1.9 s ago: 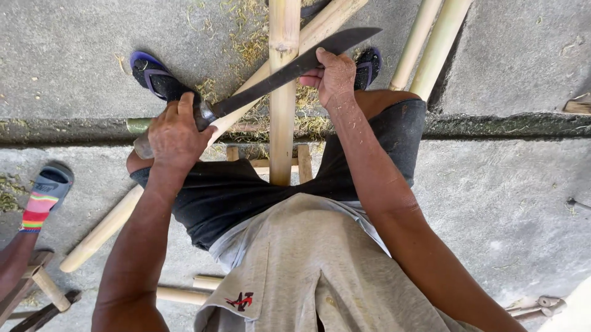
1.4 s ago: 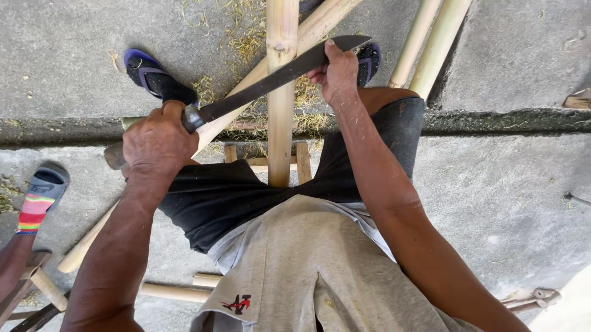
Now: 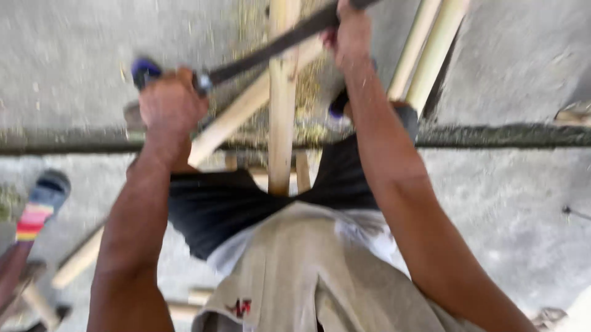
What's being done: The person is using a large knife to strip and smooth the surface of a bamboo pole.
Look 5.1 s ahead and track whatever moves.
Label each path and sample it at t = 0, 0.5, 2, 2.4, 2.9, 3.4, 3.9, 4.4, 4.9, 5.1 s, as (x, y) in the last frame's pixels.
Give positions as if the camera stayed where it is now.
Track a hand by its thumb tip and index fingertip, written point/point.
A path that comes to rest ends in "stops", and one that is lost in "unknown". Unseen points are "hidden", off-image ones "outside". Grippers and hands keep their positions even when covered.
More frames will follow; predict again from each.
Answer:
large knife with wooden handle: (251, 60) (255, 78) (255, 72) (261, 72) (252, 76) (244, 75) (266, 102) (276, 75) (287, 72) (287, 63)
left hand: (197, 77)/(185, 76) (203, 109)/(190, 96) (207, 88)/(191, 82) (217, 86)/(195, 77) (218, 80)/(191, 83) (200, 75)/(185, 80) (214, 115)/(207, 117) (219, 82)/(213, 83) (231, 94)/(224, 82) (234, 93)/(227, 79)
right hand: (345, 1)/(332, 18) (342, 27)/(331, 37) (350, 34)/(344, 41) (355, 35)/(350, 40) (353, 32)/(347, 34) (347, 37)/(339, 42) (351, 59)/(344, 63) (366, 35)/(359, 41) (372, 31)/(366, 44) (373, 37)/(368, 34)

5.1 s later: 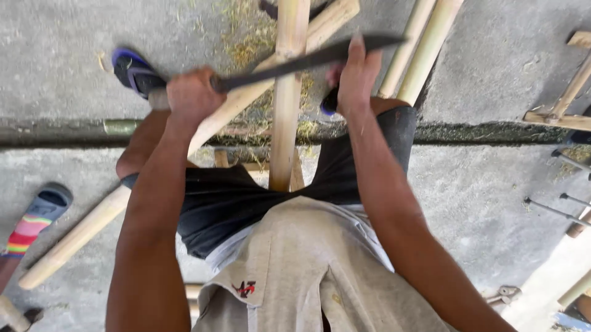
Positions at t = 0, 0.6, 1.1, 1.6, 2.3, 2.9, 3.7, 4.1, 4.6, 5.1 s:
large knife with wooden handle: (275, 71) (261, 80) (267, 64) (257, 30) (268, 51) (253, 33) (256, 55) (257, 63) (240, 41) (256, 52)
scraped pale bamboo pole: (287, 88) (287, 88) (287, 88) (273, 89) (275, 94) (275, 95) (270, 93) (272, 92) stops
left hand: (223, 100)/(216, 86) (228, 98)/(205, 91) (249, 81)/(242, 76) (252, 41)/(237, 52) (254, 45)/(234, 60) (252, 33)/(234, 38) (252, 61)/(234, 70) (254, 69)/(236, 74) (243, 51)/(226, 63) (248, 65)/(227, 70)
right hand: (355, 47)/(350, 45) (351, 35)/(346, 41) (347, 36)/(348, 35) (253, 122)/(274, 106) (256, 128)/(279, 110) (255, 126)/(275, 108) (252, 125)/(273, 108) (254, 124)/(276, 105) stops

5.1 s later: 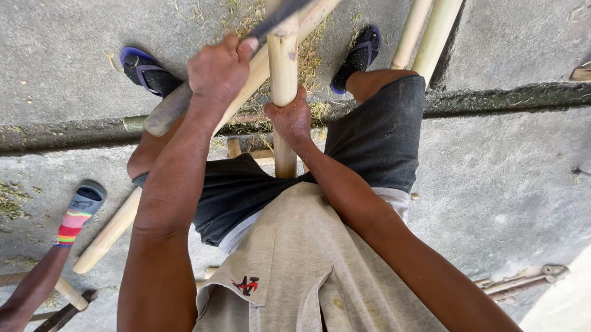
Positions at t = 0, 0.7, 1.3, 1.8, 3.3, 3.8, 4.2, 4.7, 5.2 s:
large knife with wooden handle: (264, 29) (263, 24) (262, 27) (257, 15) (257, 18) (263, 50) (264, 33) (263, 44) (250, 22)
left hand: (256, 44)/(236, 52) (255, 42)/(239, 59) (252, 43)/(234, 54) (240, 24)/(229, 40) (255, 38)/(235, 52) (256, 58)/(235, 65) (255, 53)/(232, 65) (254, 48)/(236, 65) (250, 40)/(243, 57)

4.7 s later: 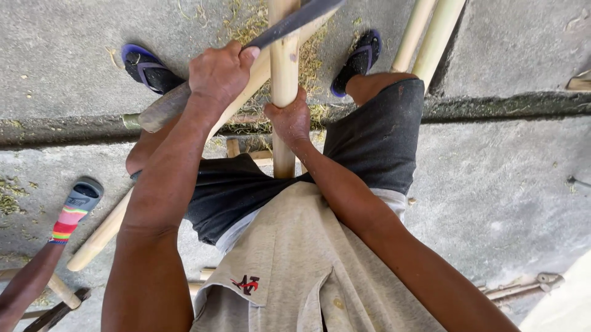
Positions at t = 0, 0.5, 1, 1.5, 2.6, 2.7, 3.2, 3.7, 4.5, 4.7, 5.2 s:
large knife with wooden handle: (262, 41) (249, 18) (263, 33) (264, 33) (256, 18) (257, 49) (258, 58) (251, 18) (265, 28) (271, 29) (272, 48)
left hand: (253, 45)/(235, 61) (249, 37)/(242, 54) (256, 46)/(242, 59) (257, 44)/(248, 54) (252, 35)/(234, 46) (256, 53)/(232, 59) (255, 54)/(232, 57) (247, 26)/(222, 40) (261, 33)/(244, 41) (263, 42)/(249, 56) (263, 39)/(245, 53)

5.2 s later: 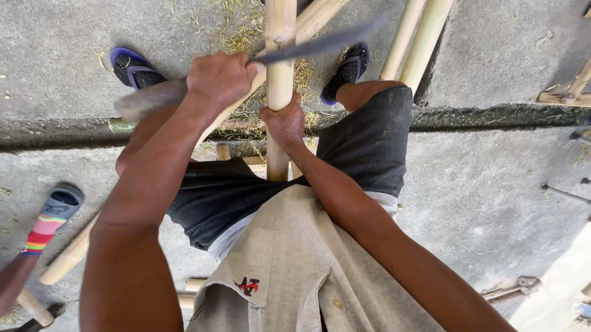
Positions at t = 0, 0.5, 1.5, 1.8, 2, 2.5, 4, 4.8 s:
large knife with wooden handle: (264, 60) (262, 70) (186, 34) (183, 23) (185, 17) (187, 12) (259, 60) (258, 58)
scraped pale bamboo pole: (280, 74) (277, 76) (286, 65) (290, 56) (296, 52) (296, 70) (279, 59) (278, 59)
left hand: (256, 52)/(238, 64) (263, 79)/(241, 83) (190, 48)/(199, 71) (190, 33)/(198, 58) (193, 28)/(201, 51) (203, 28)/(202, 40) (248, 60)/(238, 59) (272, 67)/(231, 63)
right hand: (265, 109)/(286, 91) (263, 110)/(281, 92) (296, 52)/(290, 46) (281, 55)/(299, 50) (272, 79)/(303, 58) (279, 107)/(297, 80) (266, 86)/(281, 78) (263, 89)/(279, 77)

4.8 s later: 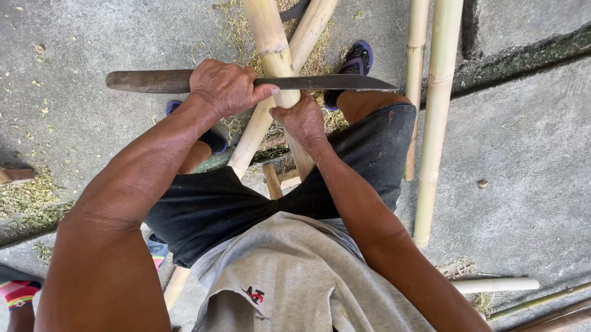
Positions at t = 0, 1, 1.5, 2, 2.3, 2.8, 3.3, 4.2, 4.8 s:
large knife with wooden handle: (259, 83) (255, 59) (257, 60) (263, 67) (272, 67) (255, 75) (237, 72) (255, 59) (259, 61)
left hand: (272, 88)/(237, 95) (273, 70)/(239, 82) (272, 82)/(231, 89) (275, 92)/(241, 95) (273, 84)/(257, 85) (255, 90)/(256, 104) (239, 89)/(242, 101) (252, 70)/(251, 87) (257, 74)/(252, 88)

